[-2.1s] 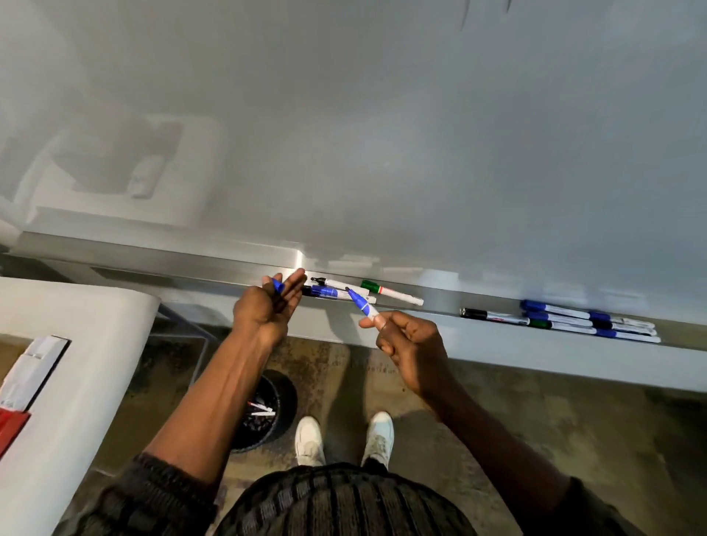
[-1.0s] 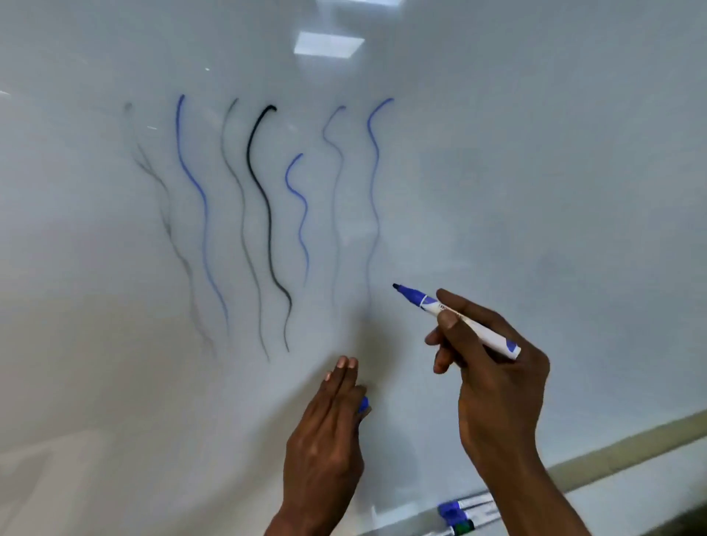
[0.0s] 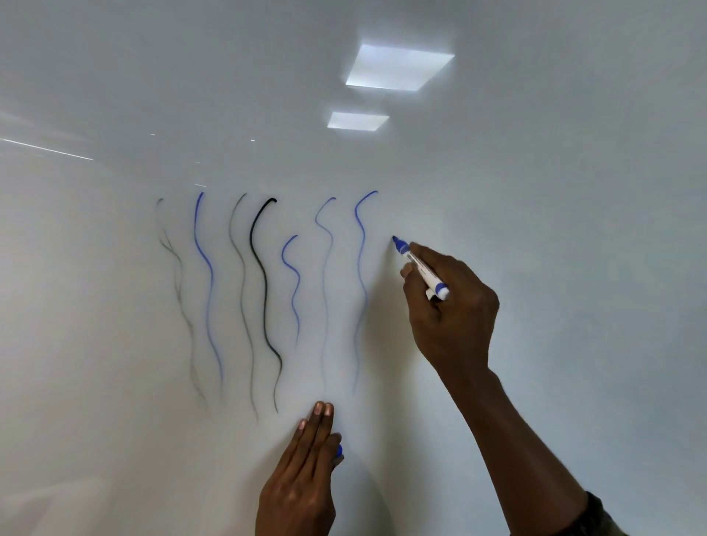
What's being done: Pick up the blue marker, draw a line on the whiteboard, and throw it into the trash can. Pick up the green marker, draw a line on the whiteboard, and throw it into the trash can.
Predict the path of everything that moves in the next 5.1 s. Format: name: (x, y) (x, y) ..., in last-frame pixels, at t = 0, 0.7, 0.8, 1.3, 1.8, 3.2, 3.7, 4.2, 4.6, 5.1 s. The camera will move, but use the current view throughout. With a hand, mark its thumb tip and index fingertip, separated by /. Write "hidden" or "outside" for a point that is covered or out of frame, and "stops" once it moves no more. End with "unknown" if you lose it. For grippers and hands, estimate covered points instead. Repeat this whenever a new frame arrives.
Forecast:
blue whiteboard marker: (421, 267) (412, 446) (415, 450) (389, 472) (362, 501) outside outside outside outside outside
blue marker cap: (339, 451) (342, 446) (339, 445) (297, 472) (296, 496) outside outside outside outside outside
left hand: (336, 449)/(334, 434) (328, 455)/(333, 427) (328, 452)/(334, 425) (283, 476)/(303, 466) (287, 501)/(306, 492) outside unknown
right hand: (419, 268)/(420, 249) (401, 452)/(395, 434) (402, 454)/(395, 441) (377, 486)/(361, 474) (356, 518)/(347, 501) outside outside outside outside outside

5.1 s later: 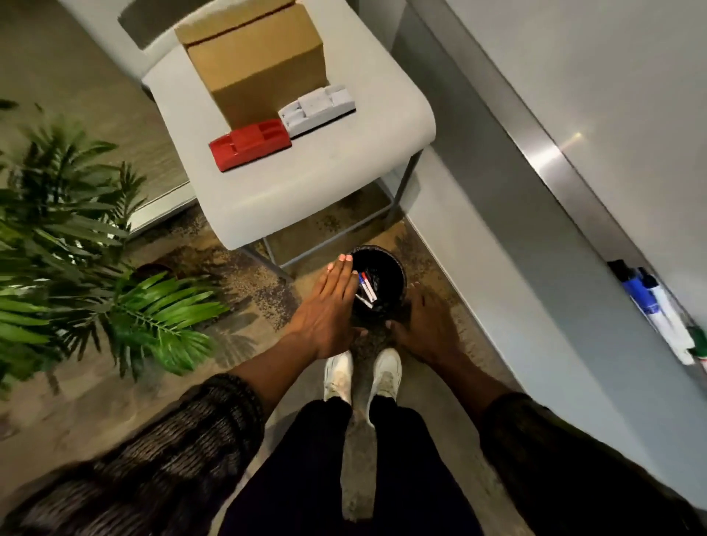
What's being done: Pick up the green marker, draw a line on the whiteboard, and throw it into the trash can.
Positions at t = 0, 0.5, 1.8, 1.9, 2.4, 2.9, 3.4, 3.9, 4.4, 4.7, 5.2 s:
green whiteboard marker: outside outside outside (706, 370) (694, 365) outside outside outside outside hidden hidden
green marker cap: (698, 340) (698, 340) (695, 342) (689, 338) (683, 336) outside outside (588, 214) outside outside hidden
left hand: (373, 328)/(357, 266) (466, 336)/(471, 254) (662, 400)/outside (650, 395)/(704, 326) (635, 388)/(700, 325) outside outside (640, 187)/(649, 220) outside outside unknown
right hand: (388, 320)/(412, 290) (481, 331)/(542, 302) outside outside outside outside outside outside/(700, 414) outside unknown

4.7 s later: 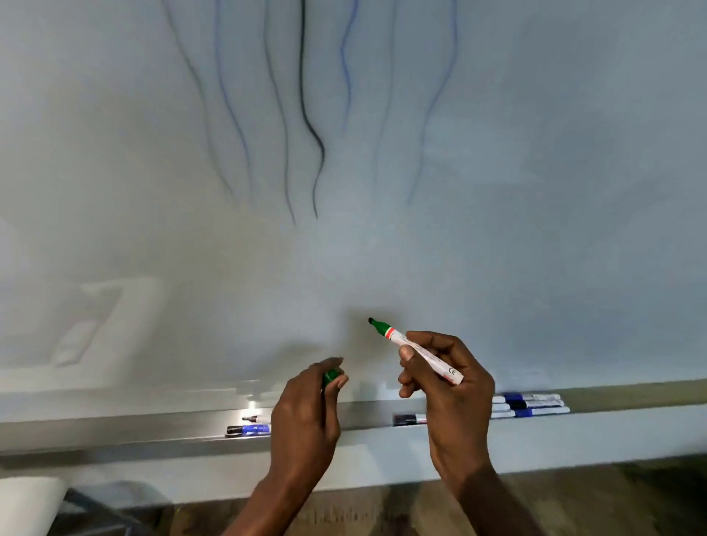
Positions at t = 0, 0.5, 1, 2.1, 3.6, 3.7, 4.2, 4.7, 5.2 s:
green whiteboard marker: (416, 351) (651, 3) outside (397, 351) (311, 477) (293, 489) outside outside outside
green marker cap: (333, 376) (395, 286) (384, 286) (314, 337) (287, 455) (271, 468) outside outside outside
left hand: (336, 374)/(340, 367) (405, 283)/(390, 287) (398, 279)/(378, 293) (301, 324)/(323, 312) (267, 438)/(280, 424) (248, 458)/(260, 444) outside outside outside
right hand: (407, 351)/(412, 340) (586, 19)/outside outside (387, 349)/(383, 337) (303, 461)/(304, 465) (285, 478)/(286, 483) outside outside outside

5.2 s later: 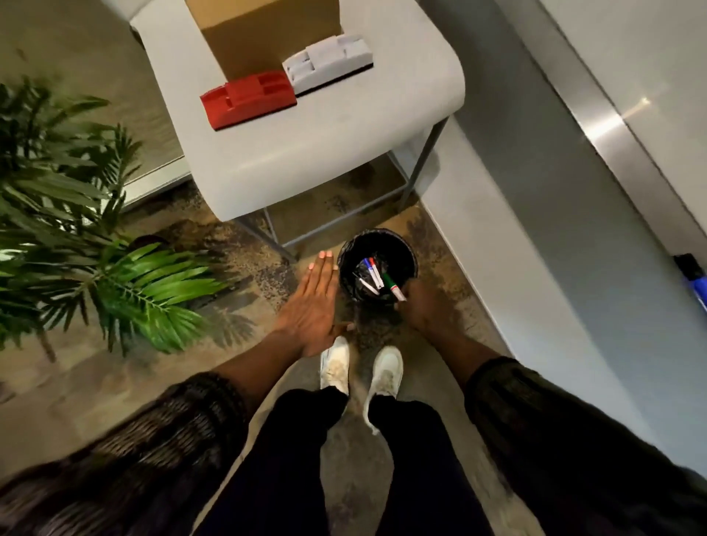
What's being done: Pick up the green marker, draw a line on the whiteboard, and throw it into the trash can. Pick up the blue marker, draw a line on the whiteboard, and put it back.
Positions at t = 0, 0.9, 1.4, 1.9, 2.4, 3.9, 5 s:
green whiteboard marker: (395, 291) (372, 276) hidden hidden hidden hidden hidden
blue marker cap: (700, 290) (700, 290) (700, 290) (700, 290) (700, 290) (706, 313) outside
left hand: (361, 319)/(333, 263) (379, 311)/(355, 251) (477, 325)/(470, 238) (618, 409)/(641, 308) (687, 436)/outside (638, 330)/(680, 242) outside
right hand: (395, 306)/(406, 298) (392, 308)/(420, 272) (488, 316)/(548, 273) (622, 409)/(706, 401) (696, 436)/outside outside outside

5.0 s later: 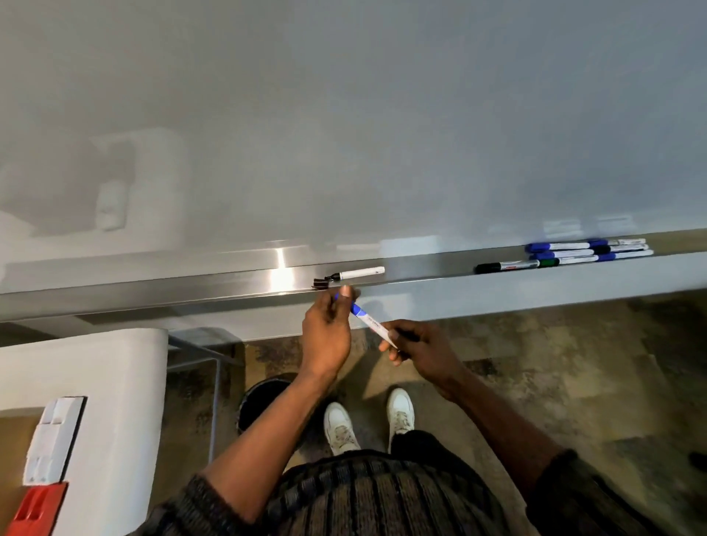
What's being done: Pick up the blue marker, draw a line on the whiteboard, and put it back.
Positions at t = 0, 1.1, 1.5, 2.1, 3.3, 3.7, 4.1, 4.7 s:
blue whiteboard marker: (371, 322) (519, 305) (604, 292) outside hidden outside outside (644, 216)
blue marker cap: (349, 304) (385, 273) (440, 261) (635, 117) (614, 63) (621, 62) (588, 113) (591, 198)
left hand: (345, 286)/(356, 294) (374, 262)/(397, 262) (445, 246)/(471, 256) (696, 104)/(659, 78) (682, 34)/(634, 22) (703, 29)/(639, 16) (626, 73)/(635, 86) (596, 171)/(614, 184)
right hand: (392, 332)/(380, 329) (534, 295)/(523, 318) (612, 277)/(583, 290) outside unknown

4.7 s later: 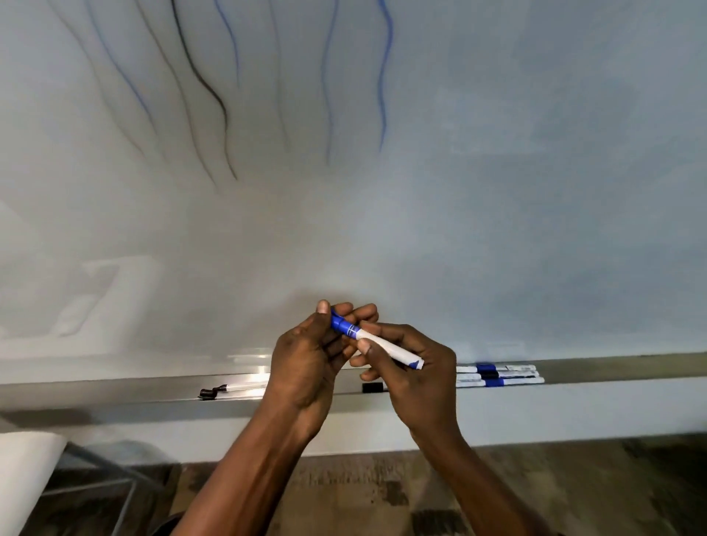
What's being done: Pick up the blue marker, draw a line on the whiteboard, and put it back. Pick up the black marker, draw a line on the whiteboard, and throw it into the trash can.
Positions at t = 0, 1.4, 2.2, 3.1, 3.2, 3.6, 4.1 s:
blue whiteboard marker: (378, 341) (395, 386) (391, 379) (399, 381) stops
blue marker cap: (342, 325) (377, 379) (373, 381) (382, 383) stops
left hand: (325, 305)/(351, 315) (358, 419)/(329, 382) (354, 456)/(325, 388) (278, 425)/(264, 403) (237, 417)/(225, 403) (209, 396)/(199, 389) (207, 398)/(205, 393)
right hand: (366, 345)/(368, 328) (400, 388)/(402, 381) (404, 389)/(395, 378) (334, 390)/(327, 388) (311, 393)/(305, 389) (259, 388)/(256, 381) (263, 387)/(262, 383)

